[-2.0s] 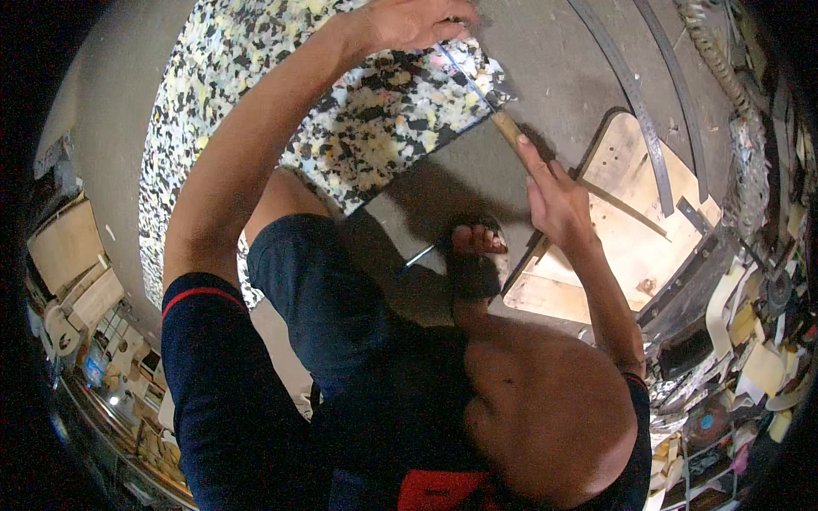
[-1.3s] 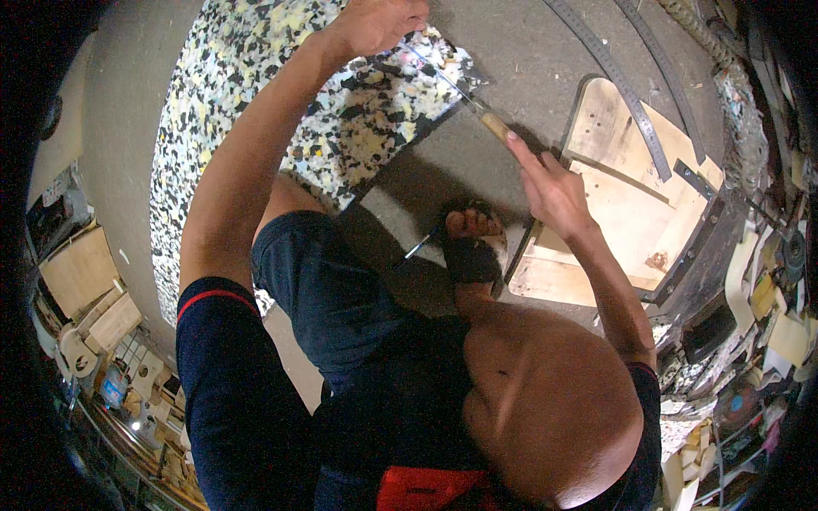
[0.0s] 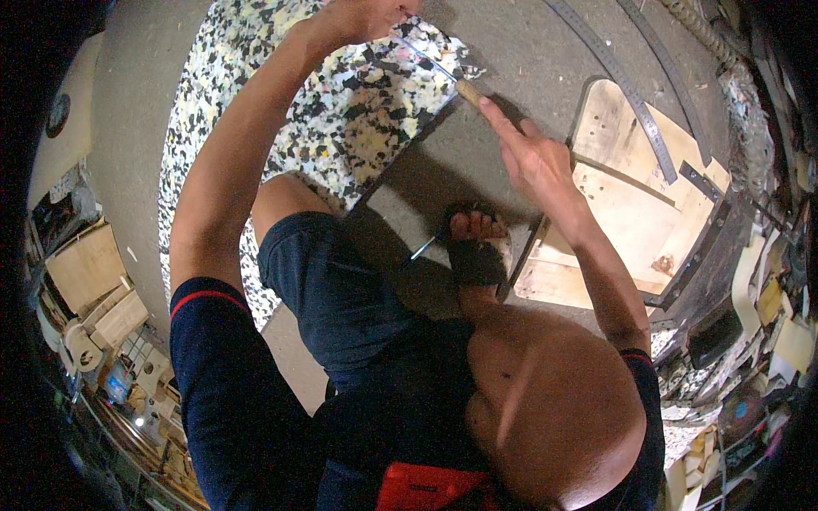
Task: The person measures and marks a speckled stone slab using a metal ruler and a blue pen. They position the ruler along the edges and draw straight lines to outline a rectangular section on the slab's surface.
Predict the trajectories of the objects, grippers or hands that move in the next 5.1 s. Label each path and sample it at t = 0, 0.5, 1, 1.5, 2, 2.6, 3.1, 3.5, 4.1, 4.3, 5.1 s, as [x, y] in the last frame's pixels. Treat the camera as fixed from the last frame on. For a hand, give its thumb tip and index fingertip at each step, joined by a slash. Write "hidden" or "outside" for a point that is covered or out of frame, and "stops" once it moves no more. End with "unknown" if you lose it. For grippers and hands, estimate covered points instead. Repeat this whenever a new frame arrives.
narrow speckled foam strip: [437, 41] [429, 45] [420, 22] hidden [729, 416] hidden [166, 376] [186, 385] [230, 402] [230, 402] hidden
long knife with wooden handle: [454, 80] [502, 131] [540, 184] [504, 53] [604, 122] [488, 71] [495, 44] [584, 24] [644, 33] [642, 30] outside
shiny steel ruler: [626, 83] [626, 83] [626, 83] [626, 83] [626, 83] [626, 83] [626, 83] outside outside outside outside
long dark steel ruler: [675, 70] [675, 70] [675, 70] [675, 70] [675, 70] [675, 70] [675, 70] [675, 70] outside outside hidden
left hand: [401, 15]/[406, 10] [407, 13]/[410, 9] outside unknown
right hand: [514, 148]/[490, 105] [554, 202]/[539, 164] [587, 266]/[585, 232] [554, 155]/[564, 116] [450, 241]/[492, 122] [483, 176]/[515, 112] [521, 107]/[538, 84] [596, 71]/[617, 63] [667, 89]/[674, 76] [667, 90]/[678, 76] outside

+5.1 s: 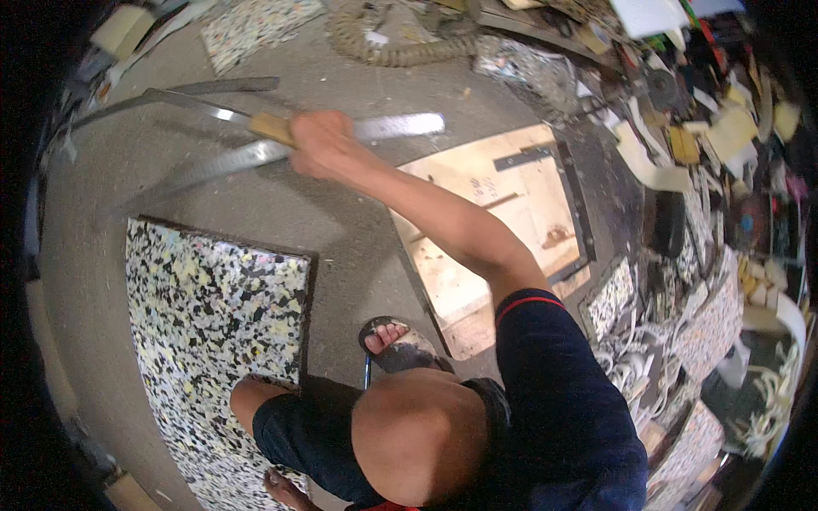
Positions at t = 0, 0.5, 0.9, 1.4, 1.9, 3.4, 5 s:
long knife with wooden handle: [236, 118] [632, 272] [656, 248] [636, 180] [526, 230] [613, 294] [689, 437]
shiny steel ruler: [262, 153] [545, 120] [679, 226] [648, 161] [648, 161] hidden hidden
small speckled foam offcut: [610, 298] [610, 298] [610, 298] [610, 298] [610, 298] [610, 298] [688, 402]
left hand: [270, 464]/[266, 471] [193, 379]/[181, 374] [174, 374]/[166, 373] [195, 410]/[188, 405] [196, 400]/[188, 399] [342, 264]/[336, 255] [255, 284]/[258, 284]
right hand: [299, 157]/[309, 142] [592, 312]/[604, 303] [614, 266]/[609, 270] [614, 200]/[614, 200] [522, 271]/[533, 271] [584, 307]/[592, 322] [694, 457]/[690, 455]

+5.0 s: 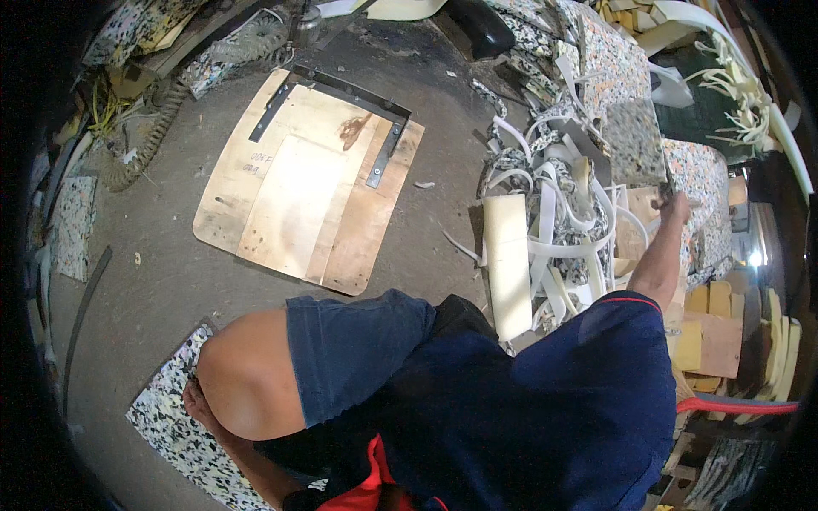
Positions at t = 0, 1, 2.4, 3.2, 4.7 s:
large speckled foam sheet: [179, 428] [179, 428] [179, 428] [298, 505] hidden
long knife with wooden handle: [667, 172] [291, 190] [256, 226] [223, 262] [190, 97]
blue pen: [292, 361] [292, 361] [315, 365] [368, 480] outside
plywood seat board with metal bracket: [311, 179] [311, 179] [311, 179] [297, 187] [259, 119]
left hand: [205, 375]/[209, 374] [209, 390]/[208, 395] [341, 361]/[326, 361] [360, 470]/[354, 459] outside/[581, 508]
right hand: [691, 186]/[686, 188] [326, 215]/[332, 205] [279, 212]/[292, 196] [281, 231]/[274, 203] [242, 65]/[243, 53]

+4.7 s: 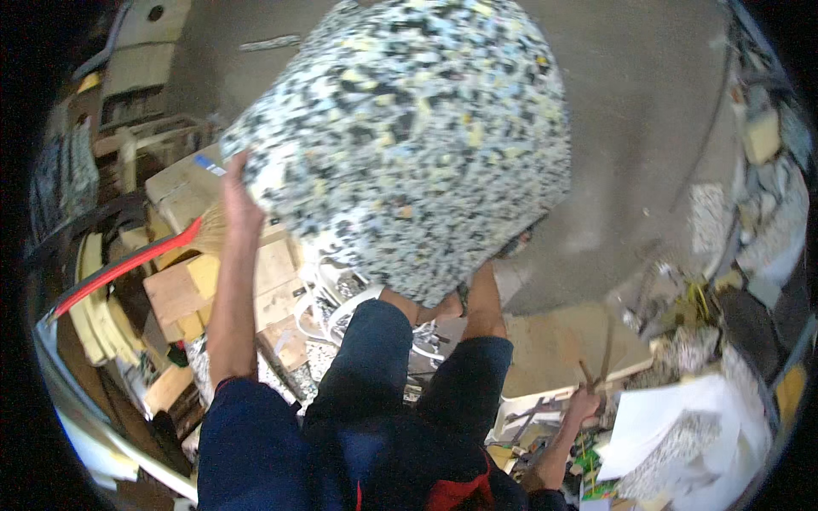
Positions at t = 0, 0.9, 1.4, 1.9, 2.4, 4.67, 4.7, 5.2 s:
large speckled foam sheet: [409, 141] [377, 128] [410, 123] [568, 103] [624, 148] [555, 148] stops
long knife with wooden handle: [603, 364] [586, 181] [636, 228] [618, 262] [651, 266] stops
shiny steel ruler: hidden [589, 328] [589, 328] [589, 328] [589, 328] [589, 328] [589, 328] [586, 311]
blue pen: [215, 167] [102, 212] [147, 164] [485, 60] [556, 191] hidden hidden [592, 148]
plywood seat board with metal bracket: [569, 351] [615, 142] [676, 207] stops
left hand: [232, 166]/[243, 159] [132, 206]/[144, 206] [180, 170]/[167, 166] [496, 196]/[468, 176] [566, 240]/[551, 218] [347, 51]/[319, 29] [353, 49]/[326, 28] [571, 141]/[565, 129]
right hand: [583, 379]/[585, 383] [619, 183]/[619, 179] [643, 262]/[649, 258] [593, 293]/[597, 296] [589, 313]/[590, 309] [620, 337]/[615, 333] [612, 337]/[608, 333] [567, 339]/[573, 342]

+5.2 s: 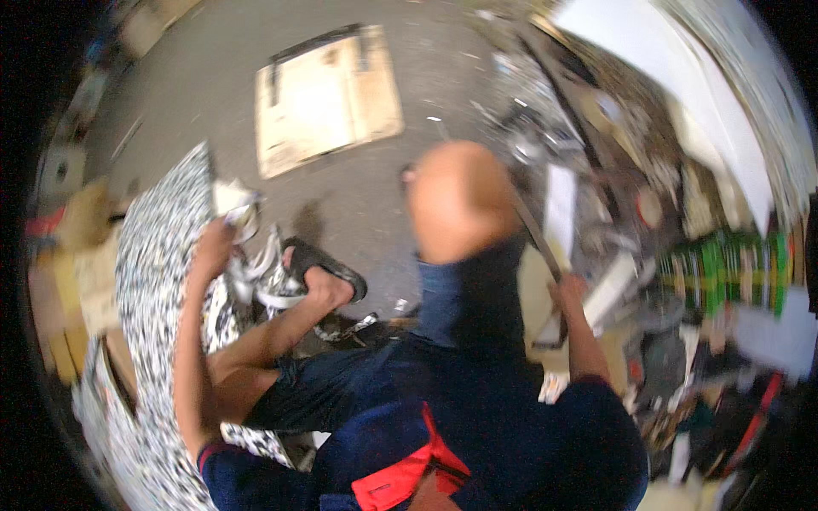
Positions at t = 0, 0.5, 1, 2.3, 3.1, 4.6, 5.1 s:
shiny steel ruler: [539, 243] [528, 198] [528, 214] [430, 153] [386, 150] [377, 156] [378, 154]
blue pen: [230, 224] [414, 293] [417, 307] stops
plywood seat board with metal bracket: [327, 100] [327, 100] [301, 93] [254, 136] [270, 147] [277, 151] [277, 152]
left hand: [239, 234]/[235, 232] [410, 276]/[398, 267] [347, 156]/[356, 163] [212, 174]/[210, 179] [223, 199]/[223, 205] [213, 199]/[211, 205] [214, 198]/[213, 205]
right hand: [554, 288]/[567, 279] [560, 290]/[566, 276] [537, 251]/[541, 236] [511, 231]/[517, 235] [452, 179]/[459, 182] [446, 184]/[455, 188] [448, 185]/[458, 190]

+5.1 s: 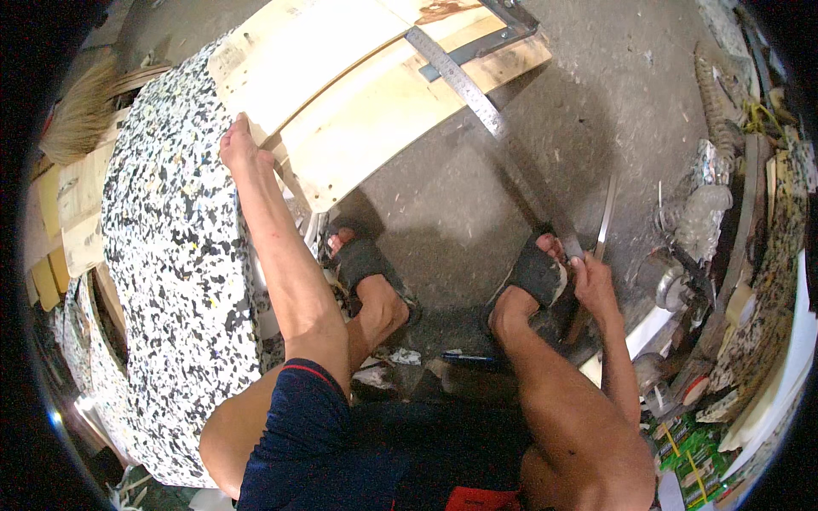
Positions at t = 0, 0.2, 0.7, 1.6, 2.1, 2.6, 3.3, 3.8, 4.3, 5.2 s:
shiny steel ruler: [501, 130] [498, 131] [492, 156] [451, 193] [443, 193] [456, 190] [568, 145] [548, 232] hidden [270, 152]
plywood seat board with metal bracket: [364, 77] [358, 76] [358, 66] [387, 81] [388, 78] [349, 69] [508, 121] [535, 223] [535, 223] [470, 155]
left hand: [242, 114]/[238, 123] [245, 113]/[241, 123] [238, 103]/[249, 97] [238, 108]/[249, 100] [238, 110]/[248, 102] [245, 108]/[257, 103] [546, 221]/[554, 220] outside unknown
right hand: [576, 258]/[580, 266] [578, 257]/[581, 264] [589, 310]/[593, 315] [553, 332]/[558, 337] [549, 334]/[548, 341] [574, 345]/[575, 348] [592, 305]/[583, 307] [623, 318]/[618, 293] [542, 249]/[525, 248] [570, 245]/[547, 247]

